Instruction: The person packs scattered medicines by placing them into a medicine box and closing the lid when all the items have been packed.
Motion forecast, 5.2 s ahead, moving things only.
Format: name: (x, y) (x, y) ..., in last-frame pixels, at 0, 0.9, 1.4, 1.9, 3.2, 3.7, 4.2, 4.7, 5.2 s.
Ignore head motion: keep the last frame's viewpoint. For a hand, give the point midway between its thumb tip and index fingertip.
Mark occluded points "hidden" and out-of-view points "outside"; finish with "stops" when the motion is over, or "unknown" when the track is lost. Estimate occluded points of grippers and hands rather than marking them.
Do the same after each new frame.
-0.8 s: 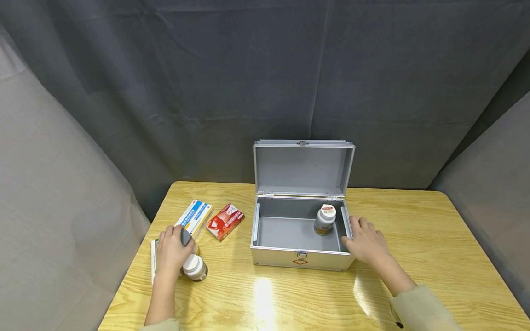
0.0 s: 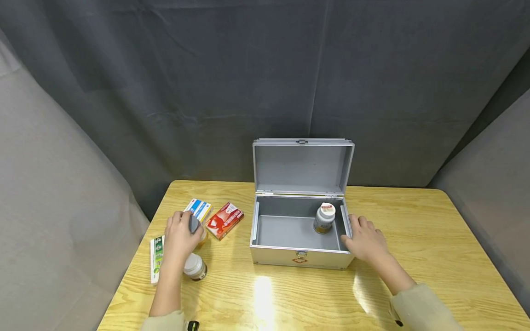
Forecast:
jar with gray lid: (196, 229) (224, 205) (247, 198) (273, 197) (317, 230) (325, 238) stops
left hand: (207, 218) (236, 196) (259, 189) (286, 190) (330, 225) (338, 233) stops

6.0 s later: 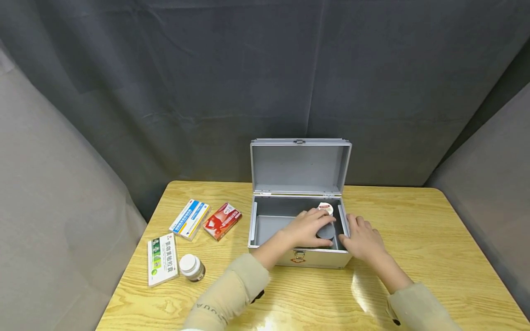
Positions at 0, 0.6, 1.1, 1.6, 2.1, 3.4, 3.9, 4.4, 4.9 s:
left hand: (340, 229) (325, 219) (303, 216) (283, 218) (257, 222) (209, 245) (206, 251) stops

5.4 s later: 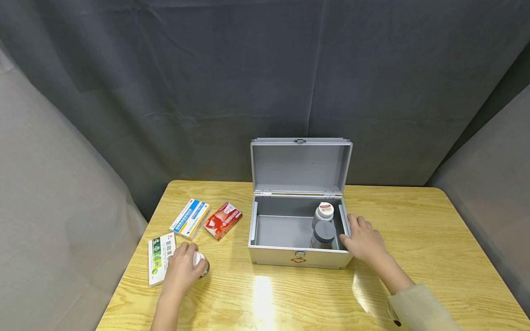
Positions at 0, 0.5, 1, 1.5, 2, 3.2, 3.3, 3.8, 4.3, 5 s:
dark pill bottle with white cap: (200, 263) (208, 251) (219, 234) (233, 215) (258, 206) (300, 211) (302, 213) (306, 217) (306, 219) (306, 221)
left hand: (210, 252) (218, 241) (228, 224) (242, 206) (268, 197) (311, 203) (314, 204) (320, 210) stops

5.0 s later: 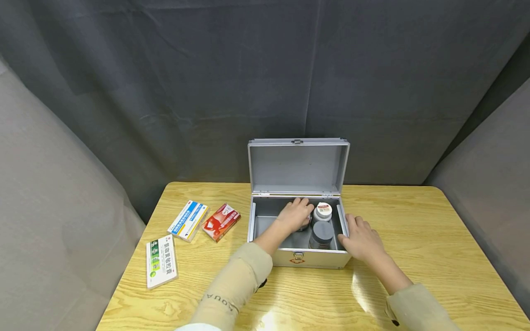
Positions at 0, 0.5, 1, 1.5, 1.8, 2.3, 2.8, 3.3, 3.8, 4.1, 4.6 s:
left hand: (317, 213) (317, 212) (317, 213) (316, 213) (314, 212) (301, 211) (274, 211) (242, 211) (209, 220) (194, 229) (179, 242)

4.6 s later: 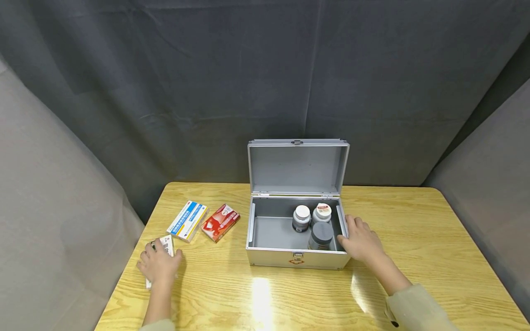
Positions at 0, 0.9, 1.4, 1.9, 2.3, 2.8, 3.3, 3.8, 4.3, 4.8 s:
white and green medicine carton: (160, 258) (160, 257) (159, 257) (159, 253) (163, 243) (183, 223) (218, 210) (250, 207) (271, 209) (283, 219)
left hand: (178, 243) (173, 250) (172, 250) (174, 243) (178, 233) (199, 216) (234, 206) (265, 206) (286, 211) (297, 221)

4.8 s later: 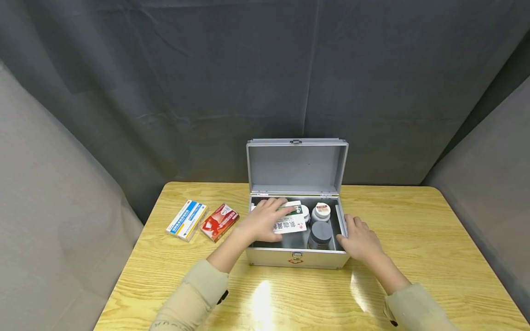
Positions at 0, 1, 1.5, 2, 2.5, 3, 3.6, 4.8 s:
white and green medicine carton: (282, 219) (283, 232) (281, 234) (281, 237) (281, 240) stops
left hand: (296, 220) (295, 231) (294, 233) (296, 238) (294, 237) stops

